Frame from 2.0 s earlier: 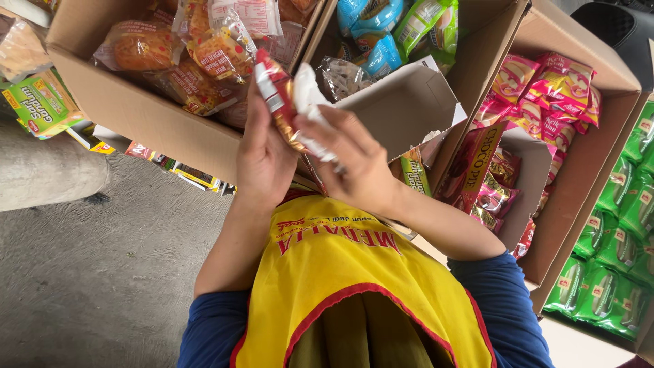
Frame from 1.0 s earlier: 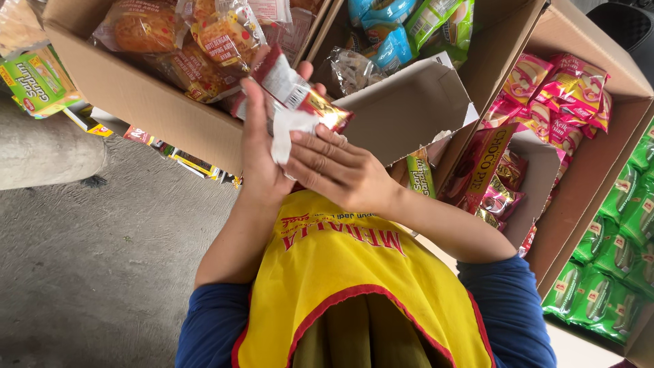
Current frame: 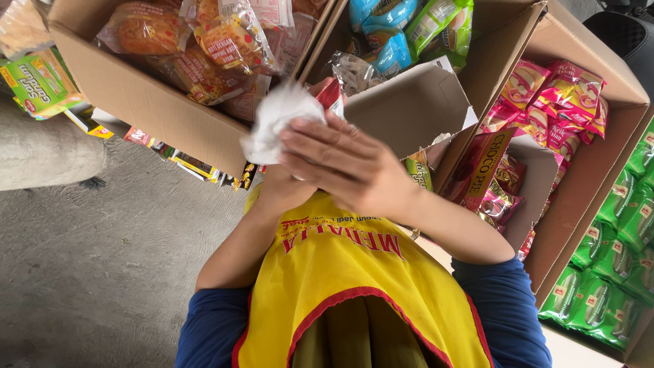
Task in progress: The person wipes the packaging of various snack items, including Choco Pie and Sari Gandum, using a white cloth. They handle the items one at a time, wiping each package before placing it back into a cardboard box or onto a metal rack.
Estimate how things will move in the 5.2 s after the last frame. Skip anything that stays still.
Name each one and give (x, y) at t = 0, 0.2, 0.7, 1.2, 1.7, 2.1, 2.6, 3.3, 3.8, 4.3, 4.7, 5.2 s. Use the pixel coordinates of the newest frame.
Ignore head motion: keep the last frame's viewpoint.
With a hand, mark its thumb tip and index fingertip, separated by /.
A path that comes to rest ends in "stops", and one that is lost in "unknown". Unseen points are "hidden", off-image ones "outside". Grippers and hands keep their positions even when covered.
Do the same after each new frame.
red Choco Pie packet: (327, 98) (309, 145) (327, 137) (332, 122) (315, 113) (289, 102) (291, 99) (342, 98) (363, 125) (392, 165) (398, 194) (365, 237)
white cloth: (280, 123) (306, 99) (353, 68) (368, 104) (371, 119) (374, 146) (338, 155) (372, 138) stops
left hand: (333, 152)/(330, 115) (333, 156)/(327, 116) (342, 158)/(338, 113) (342, 135)/(341, 127) (306, 119)/(296, 92) (275, 108)/(265, 85) (273, 105)/(259, 82) (333, 93)/(326, 74) (359, 129)/(348, 95) (382, 178)/(369, 141) (394, 208)/(368, 179) (366, 246)/(339, 224)
right hand: (329, 162)/(298, 148) (340, 142)/(311, 117) (387, 124)/(351, 100) (361, 135)/(357, 92) (350, 136)/(363, 115) (378, 130)/(376, 125) (339, 164)/(334, 154) (382, 151)/(378, 101) (360, 159)/(374, 105) (386, 194)/(399, 150) (401, 224)/(404, 181) (373, 260)/(369, 219)

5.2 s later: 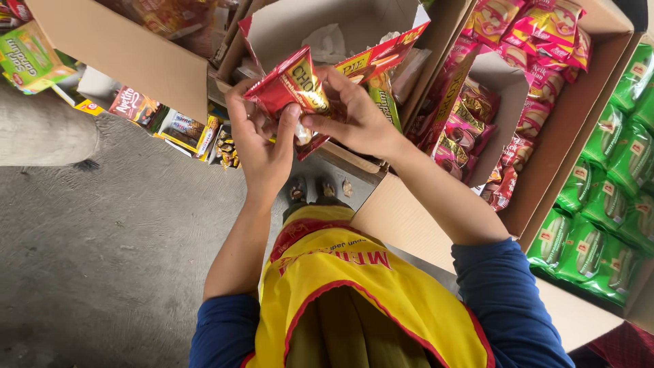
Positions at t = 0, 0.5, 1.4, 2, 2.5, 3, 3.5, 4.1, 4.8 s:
red Choco Pie packet: (293, 97) (360, 133) (496, 83) (504, 82) (377, 169) (180, 226) (28, 262) outside outside
pink Choco Pie box with packets: (473, 125) (473, 125) (479, 119) (489, 130) (380, 210) (215, 252) (79, 285) outside outside
left hand: (295, 107)/(264, 81) (358, 142)/(334, 125) (460, 115)/(449, 100) (460, 131)/(448, 131) (346, 215)/(341, 219) (184, 293)/(193, 292) (43, 336)/(53, 308) outside outside
right hand: (303, 124)/(296, 77) (377, 154)/(365, 114) (506, 84)/(514, 62) (512, 87)/(527, 65) (391, 161)/(380, 157) (243, 255)/(236, 198) (113, 275)/(101, 217) outside outside

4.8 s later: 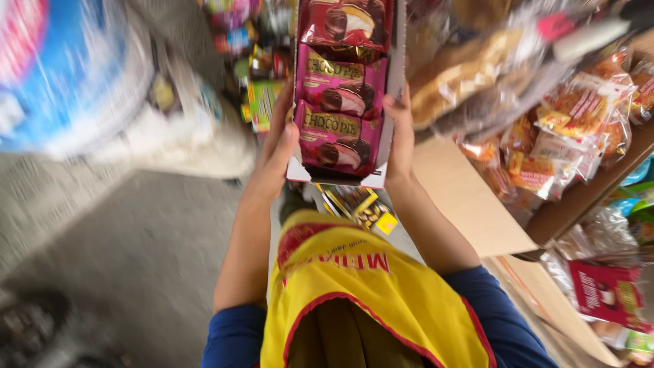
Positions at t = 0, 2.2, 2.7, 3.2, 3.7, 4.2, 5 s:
pink Choco Pie box with packets: (342, 90) outside outside outside outside hidden hidden
right hand: (390, 99)/(390, 67) outside outside outside outside outside (326, 116)/(319, 86)

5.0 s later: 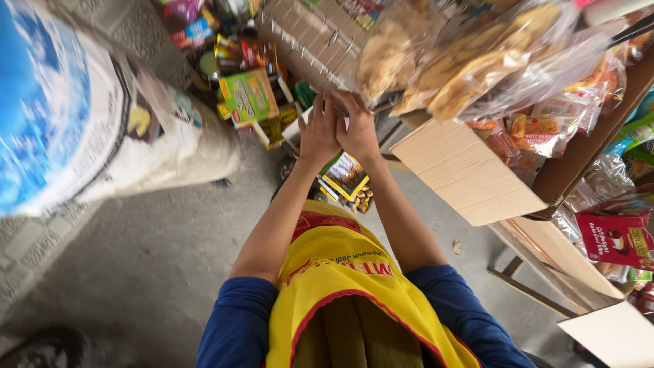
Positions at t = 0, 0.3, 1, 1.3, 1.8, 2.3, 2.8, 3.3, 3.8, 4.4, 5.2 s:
green Sari Gandum box: (248, 97) (248, 97) (248, 97) (247, 94) (254, 99) (281, 125) (281, 186) (315, 206) (323, 226) (357, 278) outside
yellow Waffle box: (347, 174) (347, 174) (347, 174) (347, 174) (347, 174) (347, 174) (347, 174) (354, 181) (359, 200) (392, 250) (554, 346)
green-yellow Sari Gandum packet: hidden hidden hidden hidden hidden hidden hidden hidden hidden (348, 267) (538, 350)
left hand: (345, 117)/(333, 81) (337, 164)/(322, 134) (284, 131)/(261, 118) (253, 99)/(225, 85) (237, 91)/(234, 91) unknown
right hand: (341, 112)/(330, 82) (324, 154)/(319, 133) (285, 133)/(284, 124) (260, 104)/(262, 86) (262, 94)/(274, 77) (283, 123)/(288, 115) (308, 194)/(316, 185) (349, 185)/(359, 185) (363, 210)/(371, 200) (399, 265)/(400, 257) outside/(584, 358)

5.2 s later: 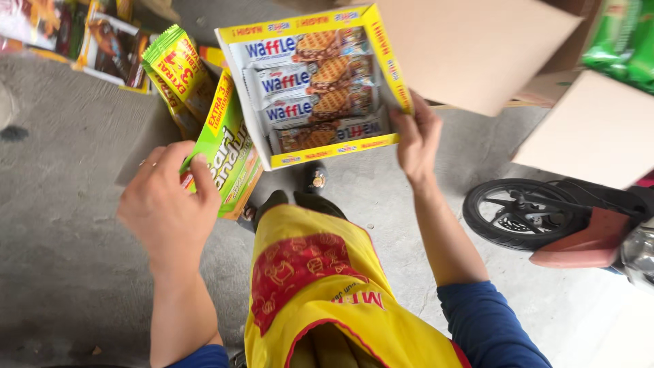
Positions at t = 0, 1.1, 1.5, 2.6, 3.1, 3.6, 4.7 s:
green Sari Gandum box: (204, 148) outside outside outside stops
yellow Waffle box: (315, 87) outside outside outside stops
green-yellow Sari Gandum packet: (182, 77) outside outside outside outside outside outside
green-yellow Sari Gandum packet: (170, 82) outside outside hidden hidden hidden hidden
left hand: (195, 160)/(192, 155) outside outside outside outside outside outside
right hand: (399, 114)/(393, 90) outside outside outside outside unknown

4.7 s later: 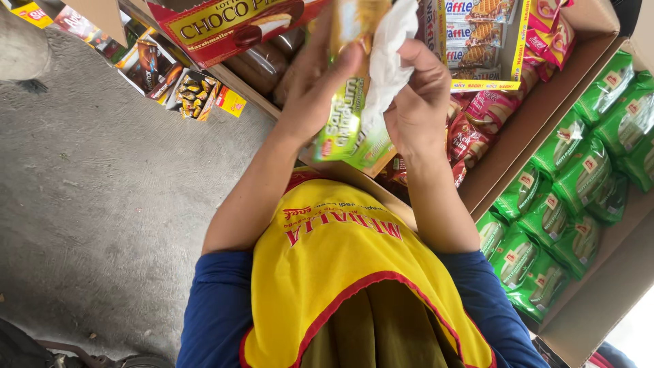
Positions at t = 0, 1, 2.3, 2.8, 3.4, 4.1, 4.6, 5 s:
white cloth: (390, 61) (356, 117) (485, 162) (464, 166) (495, 148) (418, 132) (408, 106) (474, 69)
green Sari Gandum box: (368, 143) (368, 143) (379, 112) (379, 116) (393, 124) (387, 115) (387, 112) (396, 117)
green-yellow Sari Gandum packet: (347, 82) (358, 105) (489, 127) (464, 142) (479, 131) stops
green-yellow Sari Gandum packet: hidden (337, 55) hidden (349, 69) (373, 86) (313, 105) (269, 120) (332, 103)
left hand: (352, 45)/outside (334, 81)/(369, 83) (370, 96)/(352, 61) (362, 120)/(358, 105) (374, 148)/(386, 138) (333, 114)/(346, 100) (253, 155)/(251, 113) (296, 178)/(310, 117)
right hand: (384, 74)/(387, 48) (362, 127)/(360, 125) (458, 172)/(464, 154) (451, 173)/(457, 170) (483, 157)/(490, 154) (420, 142)/(420, 128) (415, 122)/(417, 104) (465, 94)/(492, 70)

